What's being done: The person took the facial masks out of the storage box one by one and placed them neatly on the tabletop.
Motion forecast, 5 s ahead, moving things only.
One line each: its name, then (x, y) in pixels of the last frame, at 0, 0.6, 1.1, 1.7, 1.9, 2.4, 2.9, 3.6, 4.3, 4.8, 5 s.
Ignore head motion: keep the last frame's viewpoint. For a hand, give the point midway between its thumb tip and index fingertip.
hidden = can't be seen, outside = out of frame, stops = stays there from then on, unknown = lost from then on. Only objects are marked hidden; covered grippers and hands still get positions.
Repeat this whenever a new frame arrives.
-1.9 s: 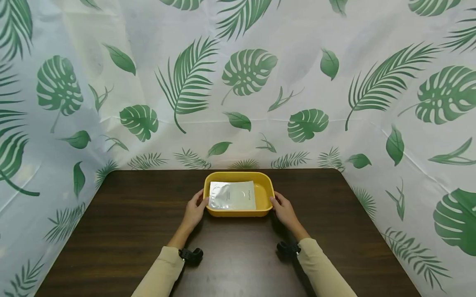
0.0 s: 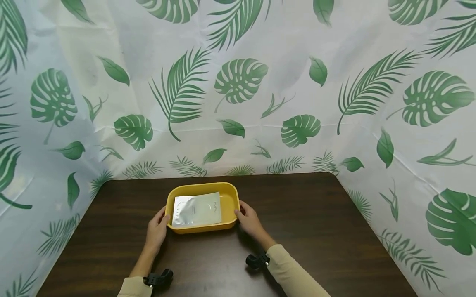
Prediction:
yellow plastic storage box: (202, 208) (184, 211) stops
pale green facial mask packet: (197, 210) (197, 210) (197, 210) (197, 210) (197, 210) (197, 210) (197, 210) (184, 208) (180, 207) stops
left hand: (176, 209) (155, 213) stops
right hand: (244, 204) (227, 207) (226, 208) (228, 207) (230, 205) (229, 197) (217, 196) (208, 208) (203, 213) (204, 206) (204, 204)

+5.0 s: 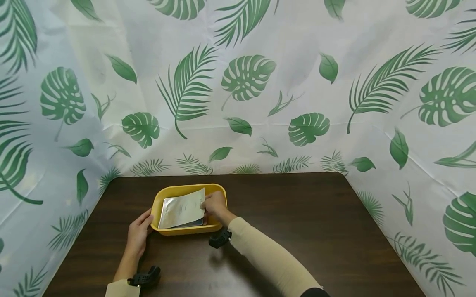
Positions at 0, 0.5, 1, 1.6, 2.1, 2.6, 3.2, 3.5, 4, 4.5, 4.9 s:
pale green facial mask packet: (183, 210) (183, 210) (184, 208) (194, 198) (212, 187) (230, 178) (251, 178) (252, 183) (251, 189) stops
right hand: (210, 203) (210, 204) (213, 201) (222, 192) (238, 184) (257, 176) (277, 178) (278, 181) (275, 187) (276, 190) (280, 190)

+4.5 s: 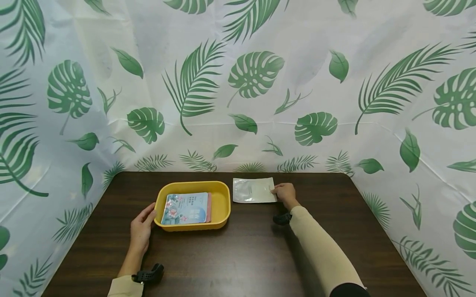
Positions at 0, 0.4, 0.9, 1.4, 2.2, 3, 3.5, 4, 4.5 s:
right hand: (280, 190) (284, 190) (278, 183) (265, 177) (241, 179) (224, 188) (215, 199) (212, 206) (212, 206)

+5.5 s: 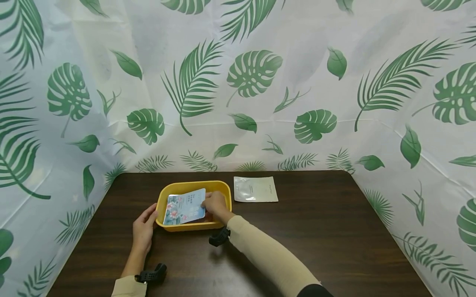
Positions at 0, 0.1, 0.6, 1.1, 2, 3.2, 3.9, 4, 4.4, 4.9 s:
blue floral facial mask packet: (185, 207) (185, 206) (185, 206) (186, 205) (201, 193) (240, 181) (265, 179) (268, 178) (280, 181) (289, 181)
right hand: (210, 202) (210, 202) (211, 199) (211, 198) (226, 188) (266, 178) (290, 177) (294, 177) (304, 178) (313, 179)

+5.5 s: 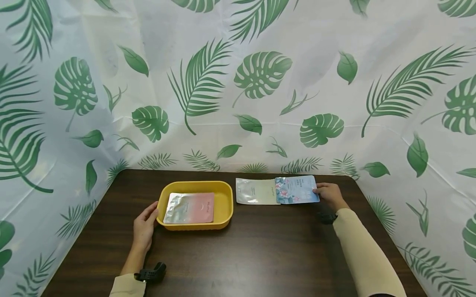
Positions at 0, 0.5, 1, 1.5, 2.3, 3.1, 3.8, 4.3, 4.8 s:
right hand: (321, 189) (326, 192) (327, 193) (327, 192) (301, 180) (272, 180) (253, 179) (244, 181) (232, 185)

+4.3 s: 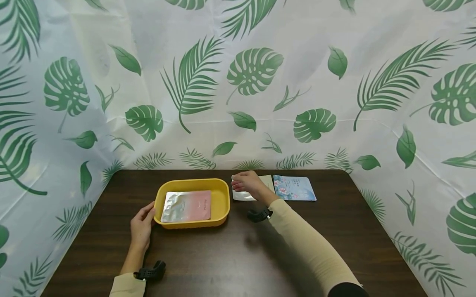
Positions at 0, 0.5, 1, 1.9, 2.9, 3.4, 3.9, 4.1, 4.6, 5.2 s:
pink and silver facial mask packet: (187, 206) (187, 206) (187, 206) (187, 206) (185, 205) (185, 205) (185, 203) (186, 203) (191, 198) (200, 192)
right hand: (239, 178) (228, 182) (220, 191) (217, 202) (216, 199) (212, 200) (213, 197) (213, 195) (217, 191) (228, 187)

